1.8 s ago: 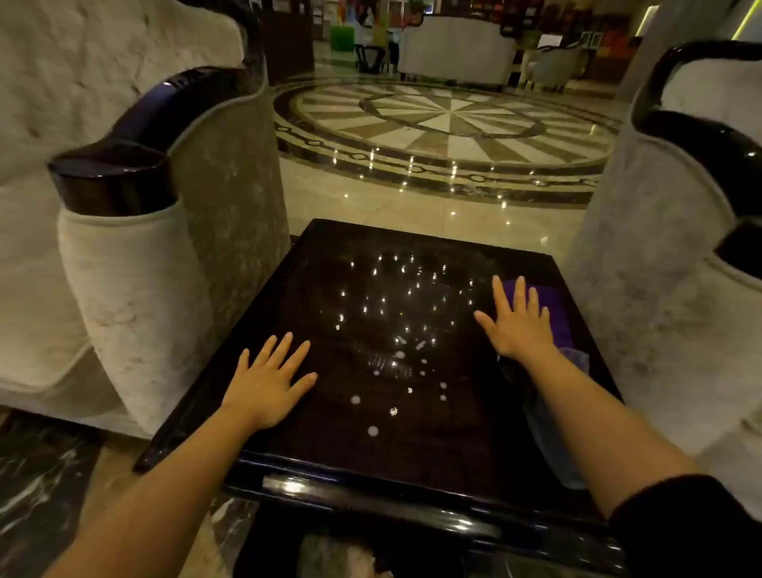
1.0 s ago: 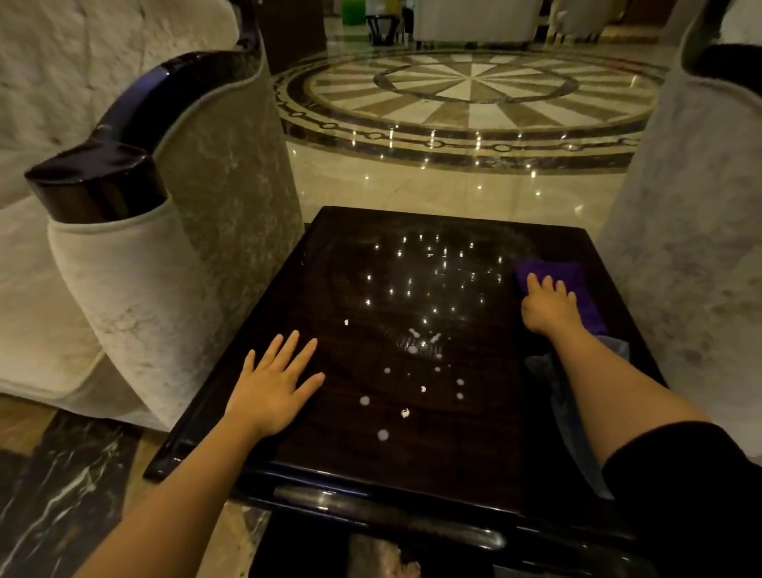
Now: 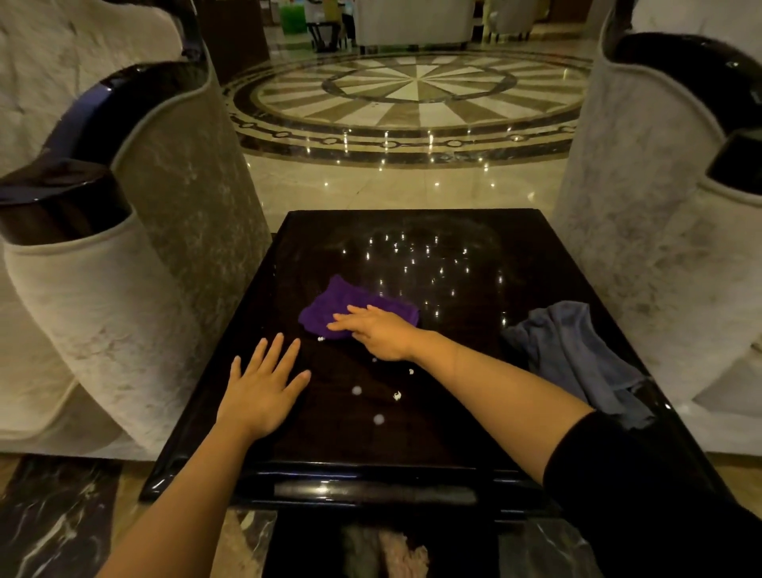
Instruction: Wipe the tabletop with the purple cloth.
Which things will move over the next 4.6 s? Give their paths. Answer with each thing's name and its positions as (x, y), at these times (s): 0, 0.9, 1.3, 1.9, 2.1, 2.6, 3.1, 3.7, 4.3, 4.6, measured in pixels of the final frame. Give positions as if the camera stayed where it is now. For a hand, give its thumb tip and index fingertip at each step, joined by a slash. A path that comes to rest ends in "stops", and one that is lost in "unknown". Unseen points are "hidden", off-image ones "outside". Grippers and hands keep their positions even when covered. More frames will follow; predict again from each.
purple cloth: (355, 310) (393, 487) (423, 378) (441, 323) (437, 317) (430, 366) (396, 469) (411, 355) (536, 239) (512, 252)
left hand: (303, 370)/(291, 333) (301, 380)/(293, 347) (299, 379)/(292, 346) (300, 378)/(293, 346) (299, 378)/(292, 345) (299, 381)/(292, 348) (299, 378)/(293, 347) (301, 346)/(291, 318) (304, 368)/(300, 337) (303, 368)/(298, 335)
right hand: (354, 332)/(331, 323) (405, 500)/(366, 494) (446, 324)/(407, 310) (426, 341)/(419, 298) (412, 328)/(411, 295) (415, 381)/(402, 354) (374, 484)/(358, 447) (412, 308)/(393, 303) (549, 198)/(546, 205) (493, 228)/(510, 216)

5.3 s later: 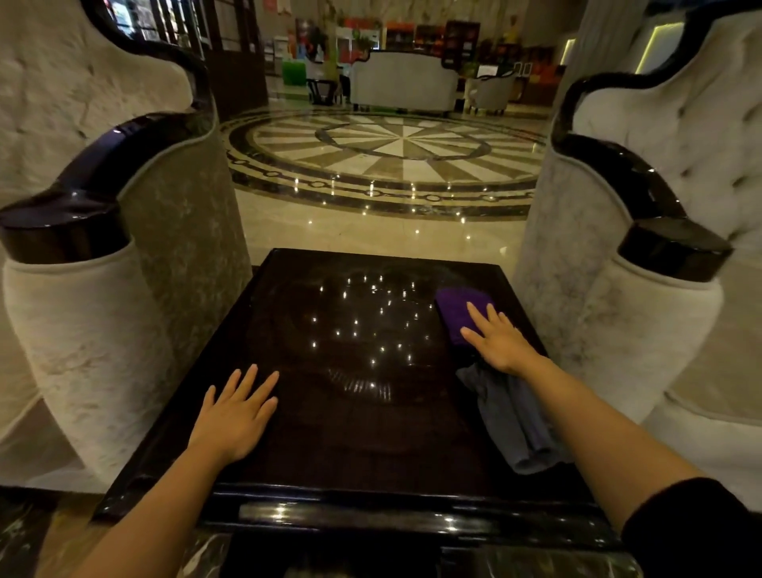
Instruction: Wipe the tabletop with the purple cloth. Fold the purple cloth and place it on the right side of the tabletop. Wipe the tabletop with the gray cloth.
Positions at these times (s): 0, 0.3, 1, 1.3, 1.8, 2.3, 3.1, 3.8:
gray cloth: (514, 415) (508, 432) (427, 436) (372, 457) (323, 532) (337, 493) (378, 358) (315, 401)
right hand: (462, 331)/(471, 303) (476, 380)/(490, 344) (418, 382)/(438, 351) (372, 406)/(374, 373) (317, 490)/(296, 464) (391, 359)/(378, 331) (374, 342)/(388, 320) (301, 399)/(290, 373)

